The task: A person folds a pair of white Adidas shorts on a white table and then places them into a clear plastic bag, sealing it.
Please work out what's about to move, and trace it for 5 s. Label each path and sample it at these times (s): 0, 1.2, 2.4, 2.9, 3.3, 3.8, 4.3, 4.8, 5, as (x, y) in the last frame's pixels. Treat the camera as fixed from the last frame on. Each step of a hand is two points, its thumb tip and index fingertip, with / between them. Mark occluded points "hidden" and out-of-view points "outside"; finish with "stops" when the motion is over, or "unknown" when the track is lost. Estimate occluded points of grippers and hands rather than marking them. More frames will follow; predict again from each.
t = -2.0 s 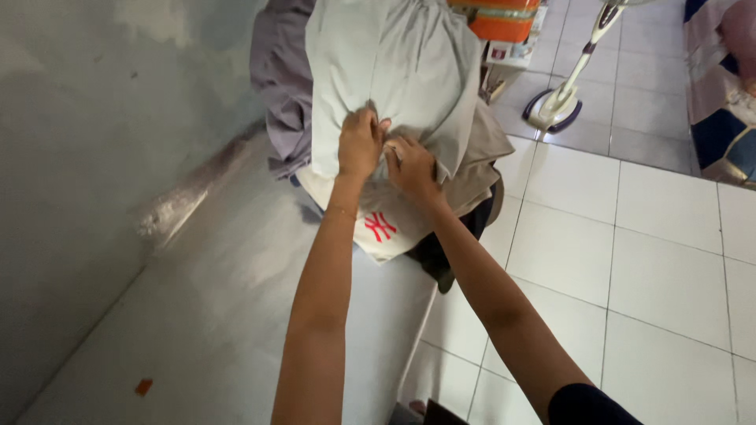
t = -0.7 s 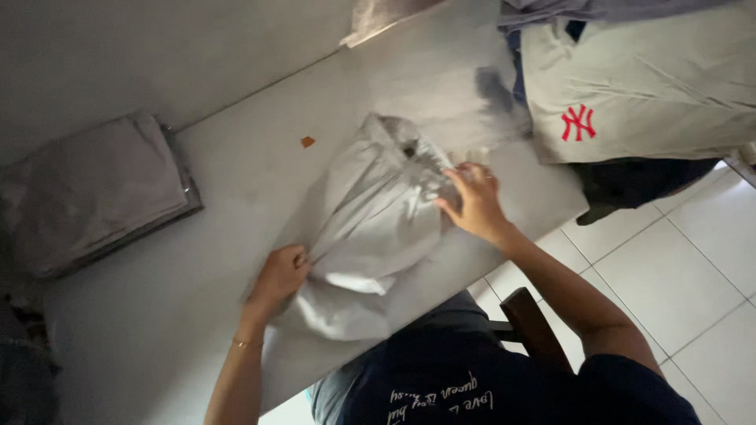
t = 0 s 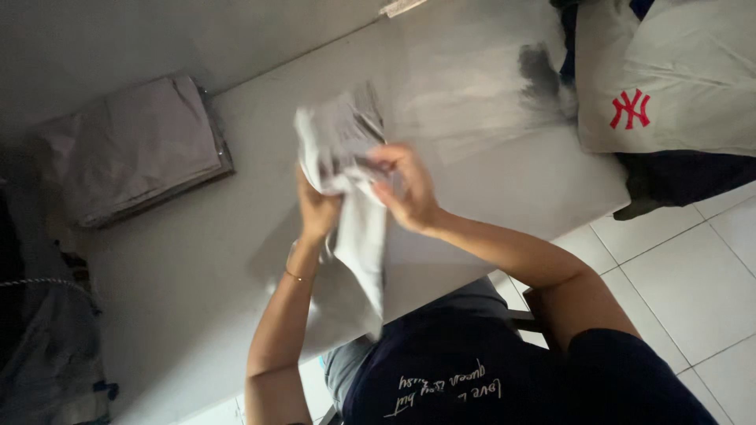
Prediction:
white Adidas shorts: (351, 207) (378, 220) (379, 244) (370, 226) (360, 217) (365, 208) (373, 231) (368, 229) (371, 237)
left hand: (343, 189)/(304, 151) (284, 202)/(277, 207) (284, 219)/(277, 210) (270, 214)/(234, 211) (271, 244)/(266, 247) (277, 245)/(285, 268) (289, 271)/(281, 278) (241, 234)/(253, 238) (236, 237)/(253, 242)
right hand: (373, 185)/(375, 151) (453, 187)/(476, 138) (449, 190)/(457, 183) (409, 284)/(383, 264) (429, 140)/(435, 125) (462, 164)/(469, 158) (490, 222)/(506, 214) (444, 177)/(459, 172) (466, 195)/(480, 188)

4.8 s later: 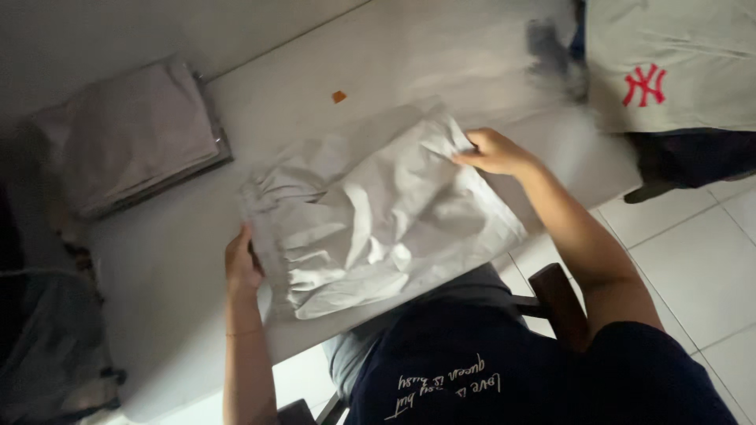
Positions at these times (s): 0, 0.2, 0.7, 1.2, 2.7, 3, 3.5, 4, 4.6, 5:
left hand: (247, 224)/(259, 228) (242, 227)/(260, 232) (245, 219)/(252, 222) (261, 208)/(253, 208) (261, 210)/(240, 209) (263, 221)/(211, 208) (358, 305)/(357, 298) (381, 293)/(382, 290) (368, 225)/(351, 192) (274, 189)/(266, 181)
right hand: (453, 163)/(469, 158) (476, 181)/(490, 174) (464, 123)/(469, 112) (484, 185)/(495, 173) (437, 142)/(459, 128) (475, 164)/(471, 140) (502, 205)/(490, 202) (501, 213)/(488, 212) (379, 180)/(371, 154) (381, 180)/(370, 153)

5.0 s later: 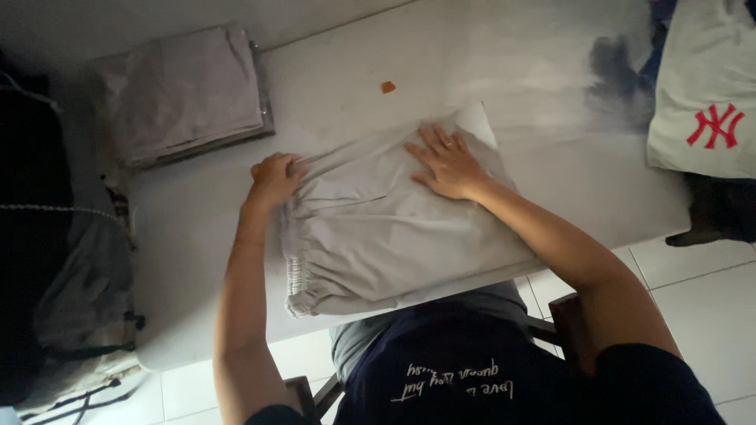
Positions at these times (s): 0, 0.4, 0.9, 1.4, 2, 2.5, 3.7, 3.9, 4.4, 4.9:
white Adidas shorts: (399, 218) (407, 220) (409, 207) (404, 216) (400, 213) (401, 210) (398, 203) stops
left hand: (308, 167)/(300, 159) (320, 182)/(305, 165) (331, 163)/(315, 139) (368, 216)/(375, 209) (313, 152)/(313, 149) (304, 164)/(292, 151) (298, 149)/(294, 145) (301, 148)/(289, 130) (296, 144)/(288, 139) (267, 148)/(261, 151)
right hand: (415, 176)/(408, 147) (459, 124)/(467, 110) (466, 110)/(469, 109) (460, 131)/(455, 135) (471, 113)/(468, 108) (473, 90)/(469, 91) (470, 105)/(475, 101) (462, 107)/(471, 94) (450, 138)/(448, 117) (465, 144)/(461, 132)

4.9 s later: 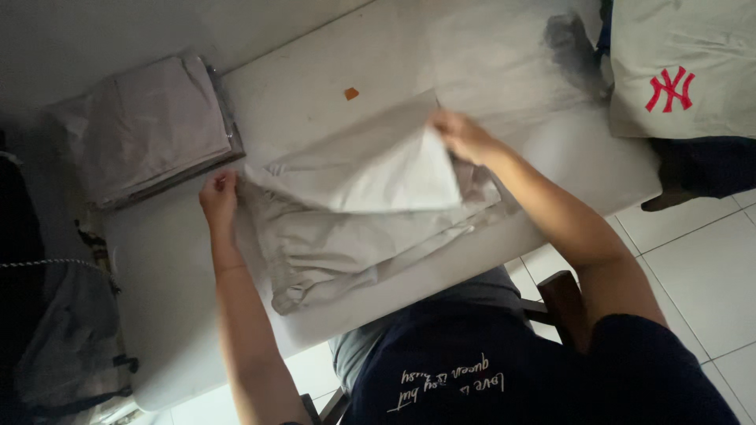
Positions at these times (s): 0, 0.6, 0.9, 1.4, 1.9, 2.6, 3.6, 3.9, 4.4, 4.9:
white Adidas shorts: (376, 203) (369, 198) (362, 189) (366, 187) (369, 203) (375, 215) (375, 208) (376, 209) (382, 212) (366, 208)
left hand: (233, 170)/(229, 173) (243, 185)/(223, 182) (258, 243)/(240, 233) (238, 248)/(224, 228) (265, 290)/(266, 271) (385, 270)/(362, 224) (313, 173)/(302, 153) (269, 174)/(261, 182) (260, 169)/(258, 194) (343, 213)/(330, 187)
right hand: (430, 140)/(424, 128) (439, 91)/(444, 98) (462, 163)/(477, 154) (480, 169)/(480, 152) (494, 210)/(491, 205) (370, 201)/(374, 162) (354, 155)/(362, 124) (379, 134)/(387, 111) (422, 117)/(417, 103) (380, 187)/(374, 162)

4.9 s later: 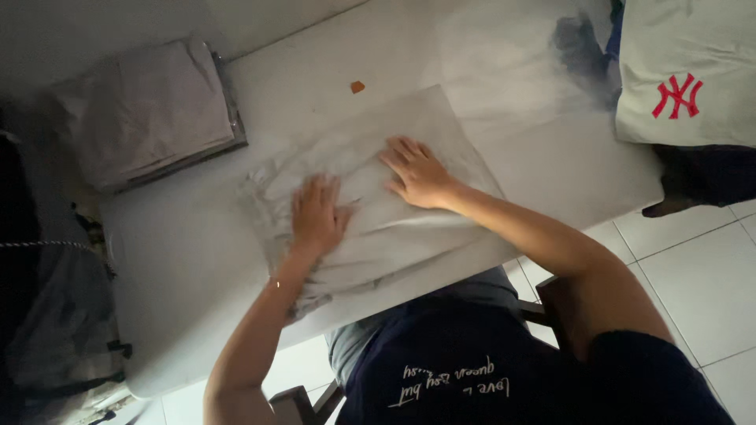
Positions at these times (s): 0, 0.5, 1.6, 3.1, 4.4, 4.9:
left hand: (348, 207)/(337, 180) (348, 276)/(347, 237) (315, 300)/(326, 288) (286, 316)/(290, 301) (337, 165)/(331, 144) (345, 192)/(340, 165)
right hand: (387, 183)/(382, 157) (434, 197)/(426, 164) (521, 207)/(521, 203) (513, 224)/(504, 219) (344, 171)/(338, 149) (387, 157)/(392, 136)

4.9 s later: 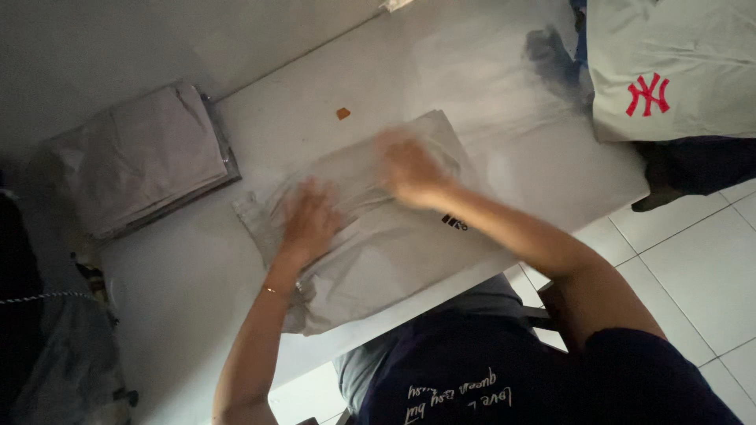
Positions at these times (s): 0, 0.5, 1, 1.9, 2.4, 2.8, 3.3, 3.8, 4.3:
white Adidas shorts: (366, 224) (375, 215) (369, 221) (317, 247) (314, 245) (355, 214) (352, 208) stops
left hand: (340, 212)/(333, 187) (370, 228)/(368, 209) (501, 230)/(499, 228) (294, 341)/(295, 322) (269, 306)/(250, 300) (276, 209)/(267, 179) (369, 197)/(359, 172) stops
right hand: (378, 175)/(381, 154) (450, 132)/(441, 110) (424, 126)/(426, 115) (255, 215)/(266, 200) (324, 165)/(332, 154) (437, 190)/(447, 171) (453, 227)/(458, 214) (448, 226)/(455, 221) (445, 223)/(452, 220)

